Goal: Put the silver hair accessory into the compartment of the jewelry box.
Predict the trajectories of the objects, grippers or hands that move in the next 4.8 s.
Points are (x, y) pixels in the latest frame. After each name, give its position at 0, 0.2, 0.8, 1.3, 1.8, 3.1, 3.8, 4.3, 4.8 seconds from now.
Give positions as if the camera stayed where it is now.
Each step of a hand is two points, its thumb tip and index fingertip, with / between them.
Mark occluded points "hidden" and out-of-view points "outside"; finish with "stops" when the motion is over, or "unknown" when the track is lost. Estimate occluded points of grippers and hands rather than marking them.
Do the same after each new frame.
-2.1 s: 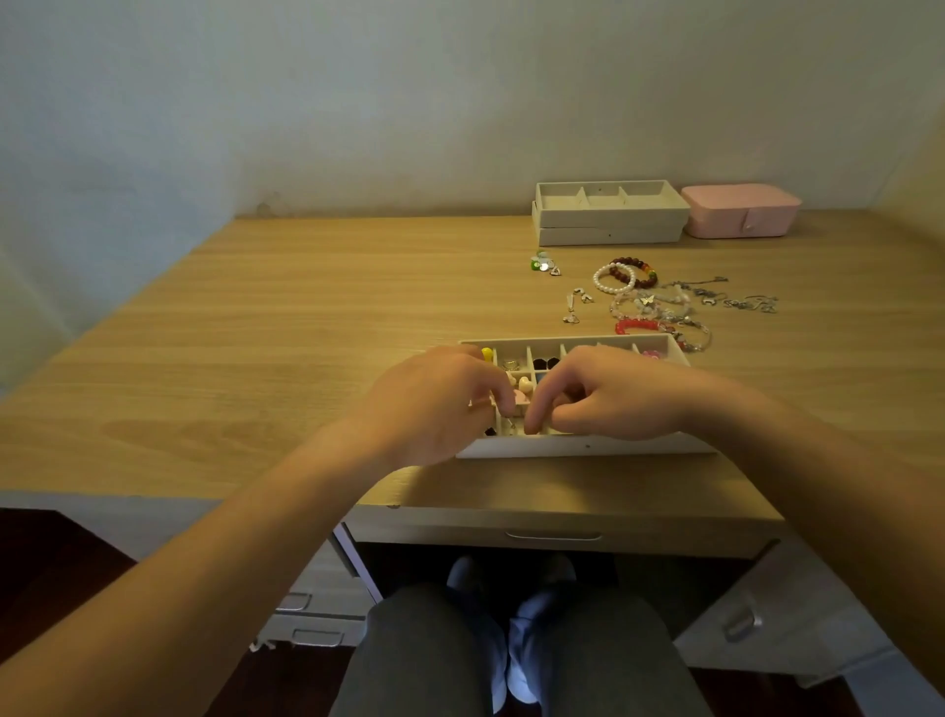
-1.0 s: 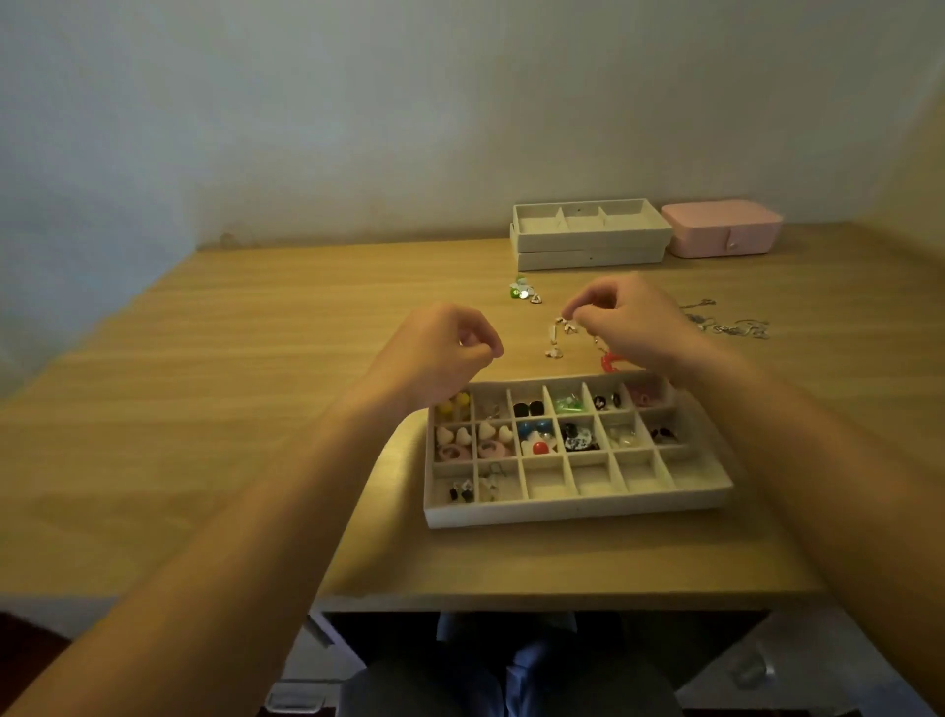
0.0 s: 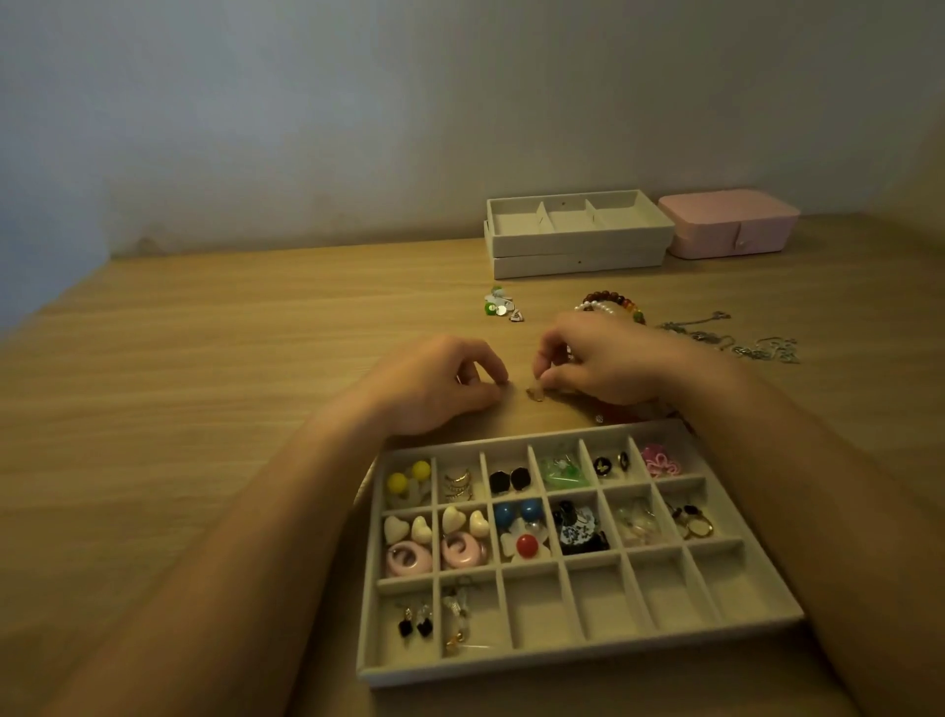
silver dangling accessory: (537, 389) (527, 373) (519, 331) (501, 331) (520, 348) (514, 436) (479, 618) (467, 627) (470, 644)
left hand: (502, 386)/(512, 371) (509, 381)/(520, 352) (516, 343)/(512, 338) (475, 322)/(476, 308) (512, 321)/(501, 294) (473, 499)/(459, 467) (466, 613)/(468, 600) (460, 608)/(478, 599) (427, 616)/(473, 632)
right hand: (537, 376)/(530, 377) (526, 358)/(520, 354) (528, 330)/(514, 329) (538, 336)/(525, 328) (519, 317)/(508, 320) (534, 386)/(520, 392) (487, 551)/(484, 533) (470, 558)/(464, 557) (466, 563)/(468, 569)

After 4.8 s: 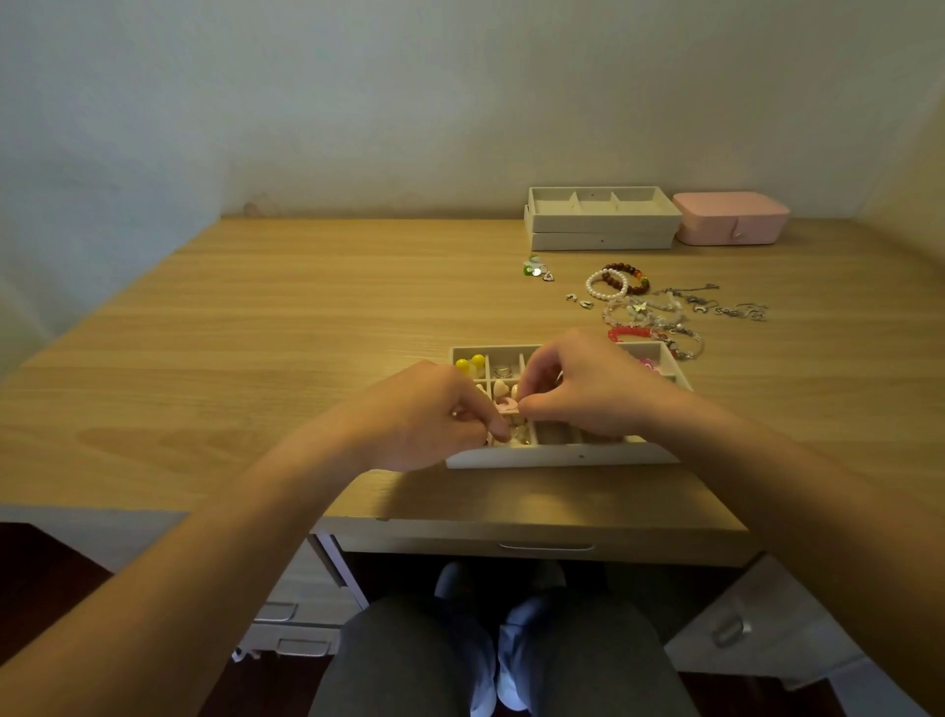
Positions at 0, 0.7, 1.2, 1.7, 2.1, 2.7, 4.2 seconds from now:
left hand: (488, 426)/(516, 438) (489, 411)/(499, 414) (524, 415)/(519, 424) (516, 417)/(506, 427) (484, 410)/(502, 423) (503, 424)/(529, 427) (489, 421)/(516, 433)
right hand: (512, 406)/(512, 410) (519, 398)/(519, 400) (521, 395)/(520, 401) (521, 406)/(522, 417) (508, 407)/(509, 417) (516, 414)/(514, 420) (537, 411)/(515, 433)

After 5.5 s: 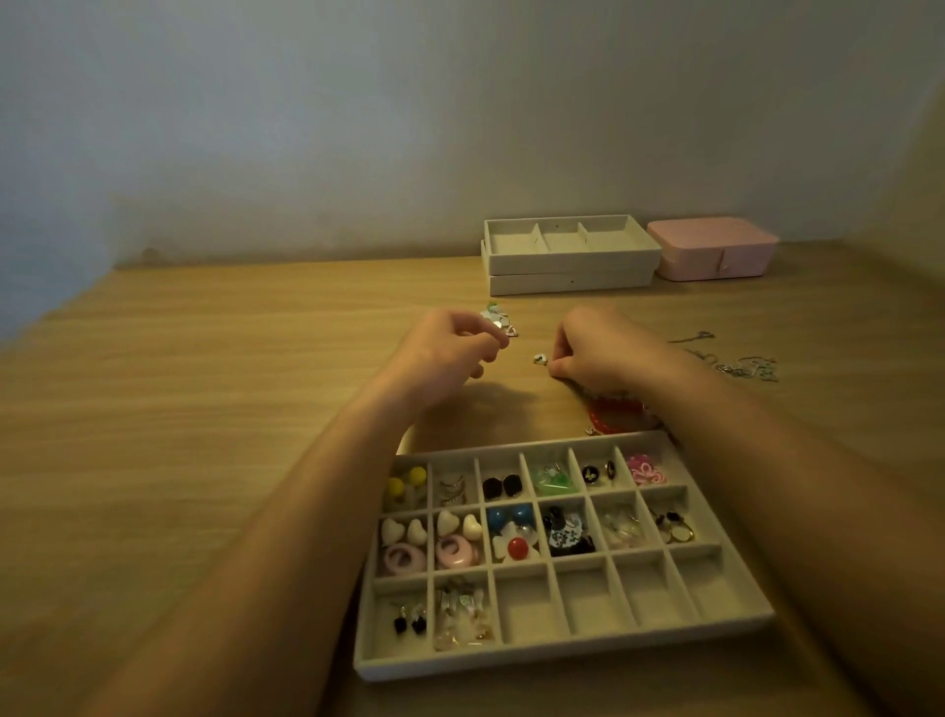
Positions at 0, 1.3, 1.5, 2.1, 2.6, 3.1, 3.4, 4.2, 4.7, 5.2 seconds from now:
silver and white heart accessory: (555, 371) (510, 374) (509, 380) (492, 516) (484, 532) stops
silver and white heart accessory: (539, 359) (539, 359) (539, 359) (539, 359) (539, 359) (539, 359) (534, 356) (521, 346) (495, 388) (500, 501)
left hand: (496, 339)/(514, 342) (510, 361)/(516, 351) (510, 367)/(507, 361) (463, 433)/(469, 438) (437, 506)/(472, 516) (466, 508)/(505, 515) (450, 393)/(487, 404) (482, 324)/(490, 320) (492, 388)/(488, 367) (454, 480)/(487, 496)
right hand: (550, 367)/(557, 373) (515, 378)/(517, 349) (518, 378)/(515, 349) (487, 519)/(486, 495) (488, 477)/(473, 476) (505, 487)/(482, 486) (545, 368)/(525, 372) (519, 341)/(516, 338) (498, 384)/(488, 370) (496, 500)/(493, 494)

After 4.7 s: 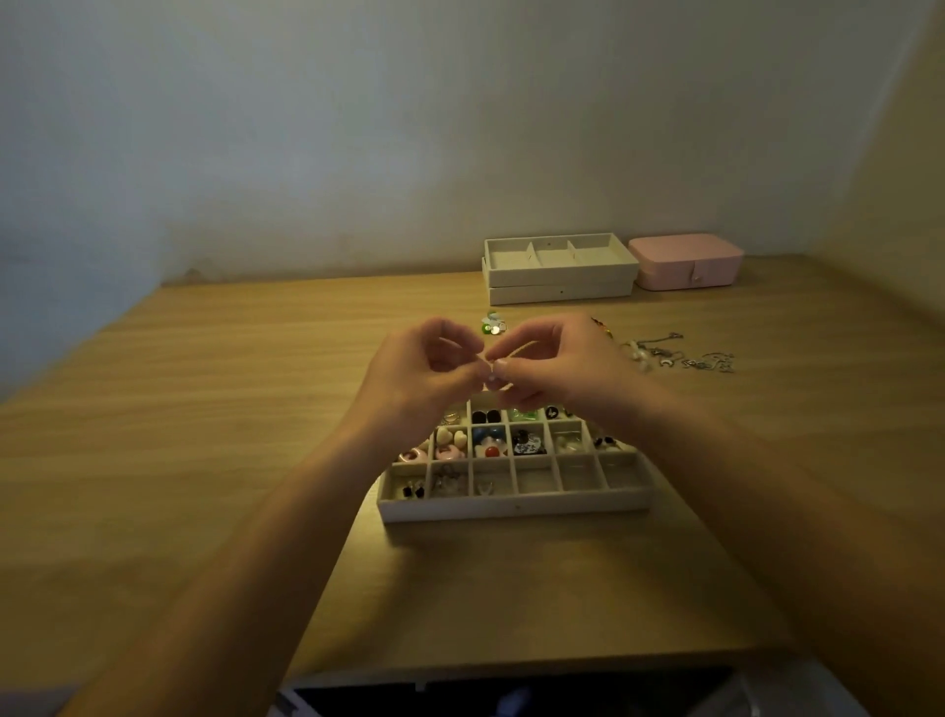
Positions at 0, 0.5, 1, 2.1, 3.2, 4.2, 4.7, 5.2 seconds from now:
silver and white heart accessory: (492, 373) (496, 464) (492, 482) (502, 486) stops
silver triangle accessory: (500, 330) (500, 330) (500, 330) (500, 330) (486, 321) (516, 356) (526, 467) (524, 482)
left hand: (489, 373)/(485, 356) (459, 445)/(485, 454) (457, 454)/(491, 476) (458, 374)/(482, 377) (482, 322)/(483, 310) (521, 360)/(519, 364) (504, 428)/(507, 436) (479, 443)/(493, 451)
right hand: (493, 369)/(486, 359) (493, 460)/(491, 456) (494, 462)/(489, 470) (520, 359)/(504, 369) (496, 317)/(492, 309) (516, 360)/(515, 355) (525, 466)/(518, 456) (520, 478)/(514, 472)

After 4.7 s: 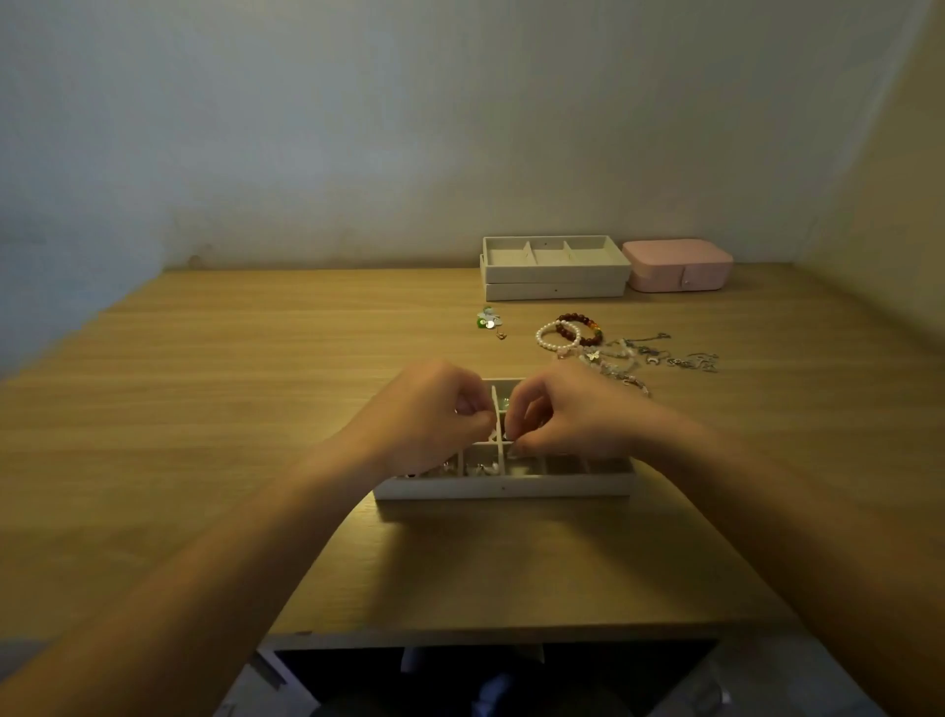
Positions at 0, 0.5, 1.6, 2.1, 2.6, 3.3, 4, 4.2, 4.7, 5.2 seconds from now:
silver triangle accessory: (501, 336) (501, 336) (501, 336) (497, 332) (485, 313) (514, 349) (523, 405) (525, 453) (518, 464) (522, 465)
left hand: (494, 414)/(497, 421) (470, 428)/(483, 436) (481, 355)/(498, 359) (473, 321)/(480, 310) (486, 307)/(489, 297) (511, 346)/(524, 343) (522, 409)/(517, 394) (499, 417)/(506, 404) (474, 439)/(513, 417) (473, 454)/(516, 426)
right hand: (513, 450)/(506, 440) (508, 462)/(502, 456) (539, 335)/(525, 336) (497, 329)/(491, 321) (488, 316)/(484, 317) (521, 359)/(513, 345) (524, 410)/(520, 400) (523, 449)/(515, 443) (528, 456)/(507, 461) (538, 445)/(507, 450)

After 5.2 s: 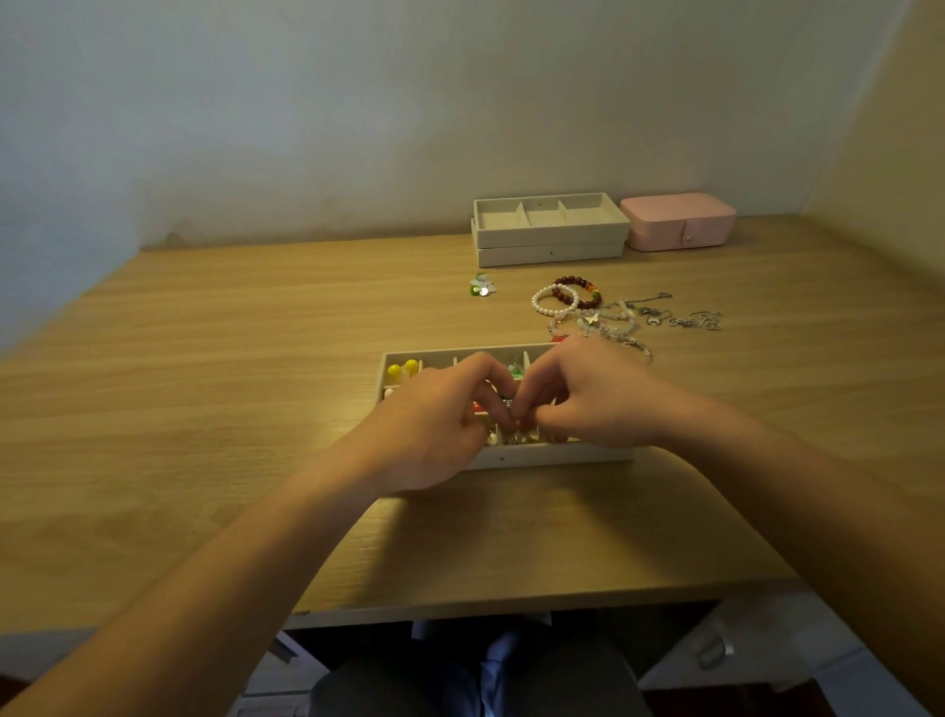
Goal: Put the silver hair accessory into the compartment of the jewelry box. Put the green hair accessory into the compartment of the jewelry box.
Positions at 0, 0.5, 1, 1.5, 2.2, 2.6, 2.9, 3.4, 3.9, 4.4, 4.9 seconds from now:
green and white accessory: (480, 291) (480, 291) (480, 291) (494, 287) (530, 270) (511, 297) (534, 283) (536, 279) (544, 277) (549, 283) (563, 398)
left hand: (469, 425)/(513, 393) (477, 348)/(489, 330) (461, 293)/(469, 272) (484, 286)/(488, 285) (528, 269)/(516, 254) (516, 268)/(510, 265) (525, 283)/(523, 268) (531, 268)/(542, 279) (557, 298)/(549, 283) (558, 297)/(552, 298) (563, 406)/(561, 399)
right hand: (536, 412)/(504, 419) (528, 343)/(516, 341) (528, 266)/(515, 263) (541, 269)/(527, 270) (526, 278)/(522, 257) (507, 292)/(509, 272) (527, 282)/(529, 271) (538, 282)/(539, 271) (547, 272)/(540, 261) (551, 275)/(542, 268) (568, 392)/(557, 378)

